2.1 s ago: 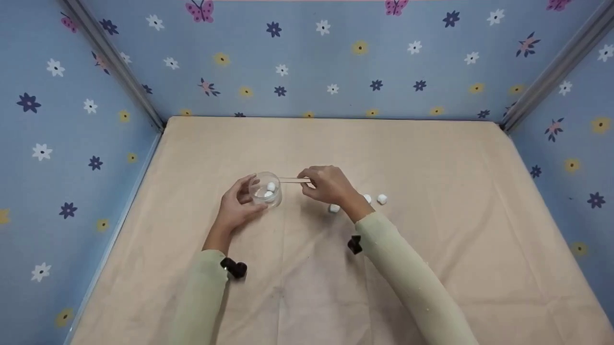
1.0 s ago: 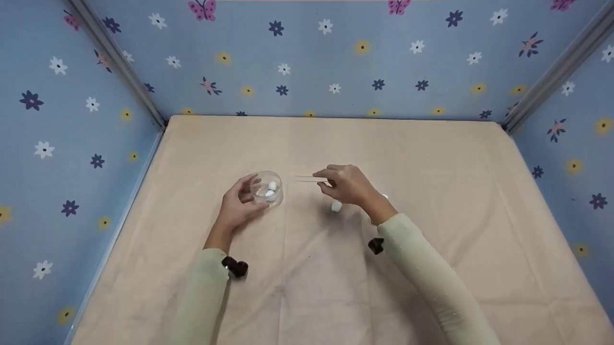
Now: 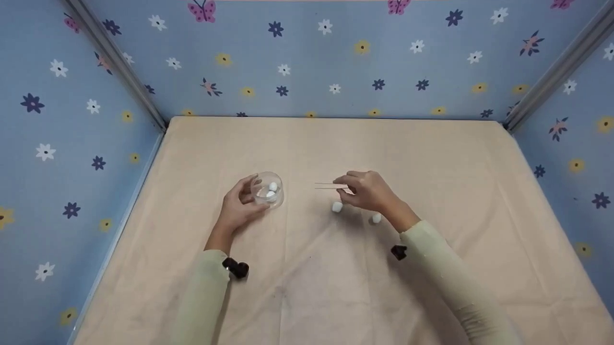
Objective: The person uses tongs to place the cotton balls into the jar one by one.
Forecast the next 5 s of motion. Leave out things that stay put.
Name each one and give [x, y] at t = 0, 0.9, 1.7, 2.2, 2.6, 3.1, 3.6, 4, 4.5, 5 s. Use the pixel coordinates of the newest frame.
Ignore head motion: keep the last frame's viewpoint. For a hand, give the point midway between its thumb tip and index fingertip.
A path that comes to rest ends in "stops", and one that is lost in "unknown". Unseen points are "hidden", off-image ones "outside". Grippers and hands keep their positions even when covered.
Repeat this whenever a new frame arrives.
metal tweezers: [333, 186] [345, 194] [355, 202] [354, 203] [354, 204] [354, 204] [354, 203] [354, 200] [354, 194] [353, 190]
white cotton ball: [337, 207] [337, 207] [337, 207] [337, 207] [337, 208] [336, 207] [336, 207] [336, 204] [337, 196] [336, 193]
right hand: [330, 182] [341, 191] [347, 200] [348, 202] [347, 202] [348, 202] [349, 202] [348, 198] [349, 191] [349, 188]

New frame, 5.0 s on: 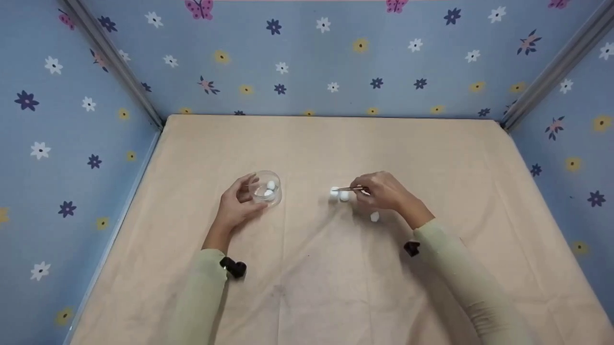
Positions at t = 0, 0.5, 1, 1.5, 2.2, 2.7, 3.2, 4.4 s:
metal tweezers: [351, 189] [349, 186] [343, 184] [339, 181] [329, 176] [321, 175] [311, 176] [287, 180]
white cotton ball: [334, 192] [332, 188] [326, 185] [323, 182] [312, 177] [304, 175] [294, 176] [271, 181]
right hand: [347, 186] [345, 183] [338, 181] [336, 179] [325, 175] [316, 173] [306, 173] [284, 177]

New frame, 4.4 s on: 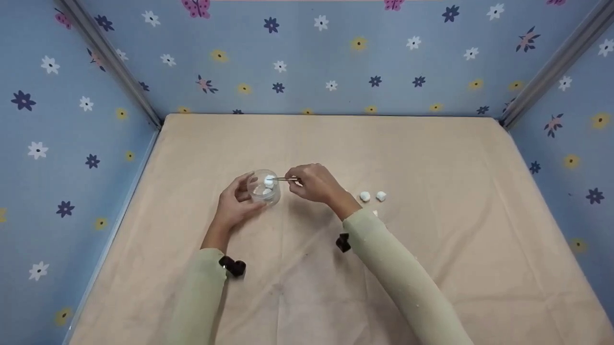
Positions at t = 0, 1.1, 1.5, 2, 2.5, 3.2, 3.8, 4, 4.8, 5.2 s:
metal tweezers: [286, 179] [285, 179] [285, 179] [287, 176] [290, 176] [299, 180] [309, 178] [314, 176] [332, 175] [340, 178]
white cotton ball: [270, 180] [269, 180] [275, 192] stops
right hand: [283, 176] [282, 177] [283, 177] [284, 174] [288, 174] [297, 178] [308, 175] [312, 174] [330, 173] [338, 177]

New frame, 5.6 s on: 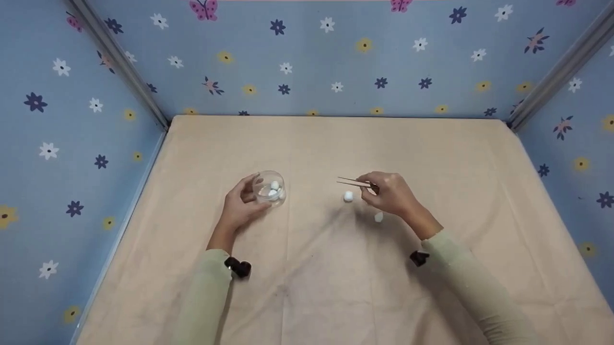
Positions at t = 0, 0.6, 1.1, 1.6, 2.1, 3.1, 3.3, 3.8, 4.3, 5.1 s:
metal tweezers: [356, 182] [365, 187] [367, 190] [366, 197] [366, 198] [367, 198] [366, 197] [367, 194] [367, 188] [366, 184]
white cotton ball: [348, 196] [348, 196] [348, 196] [348, 196] [348, 196] [348, 196] [348, 196] [348, 194] [348, 188] [346, 184]
right hand: [353, 181] [362, 185] [362, 188] [363, 194] [363, 196] [364, 196] [364, 196] [364, 193] [365, 187] [362, 182]

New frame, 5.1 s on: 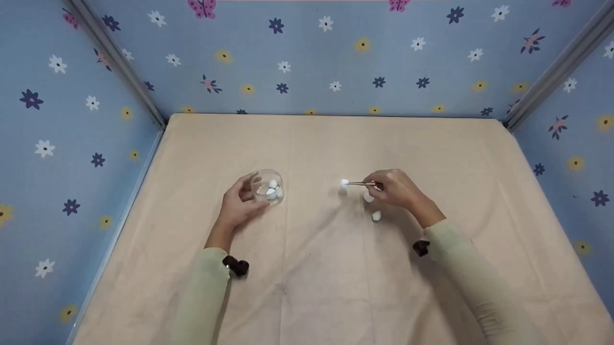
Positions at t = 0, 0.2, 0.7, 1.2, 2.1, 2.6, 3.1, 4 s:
metal tweezers: [364, 183] [362, 182] [354, 181] [348, 180] [331, 176] [321, 173] [310, 172] [294, 174]
white cotton ball: [344, 182] [343, 181] [334, 180] [329, 179] [311, 176] [302, 173] [291, 172] [275, 174]
right hand: [360, 181] [358, 180] [350, 178] [343, 177] [325, 173] [317, 171] [306, 170] [290, 172]

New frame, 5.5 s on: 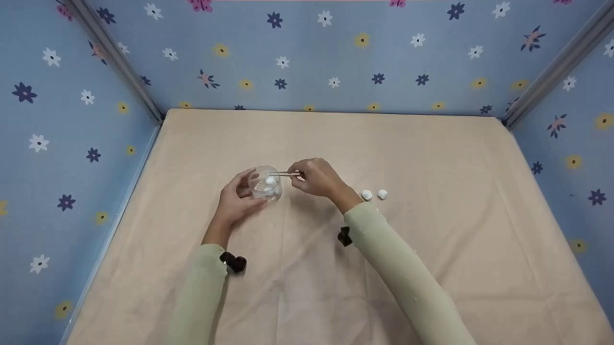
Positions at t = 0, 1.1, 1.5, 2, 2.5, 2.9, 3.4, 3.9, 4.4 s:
metal tweezers: [288, 173] [293, 175] [299, 176] [304, 178] [313, 178] [324, 181] [338, 179] [355, 180] [369, 183]
white cotton ball: [270, 180] [258, 186] stops
right hand: [285, 171] [290, 171] [297, 174] [301, 175] [310, 175] [321, 177] [336, 176] [351, 178] [367, 182]

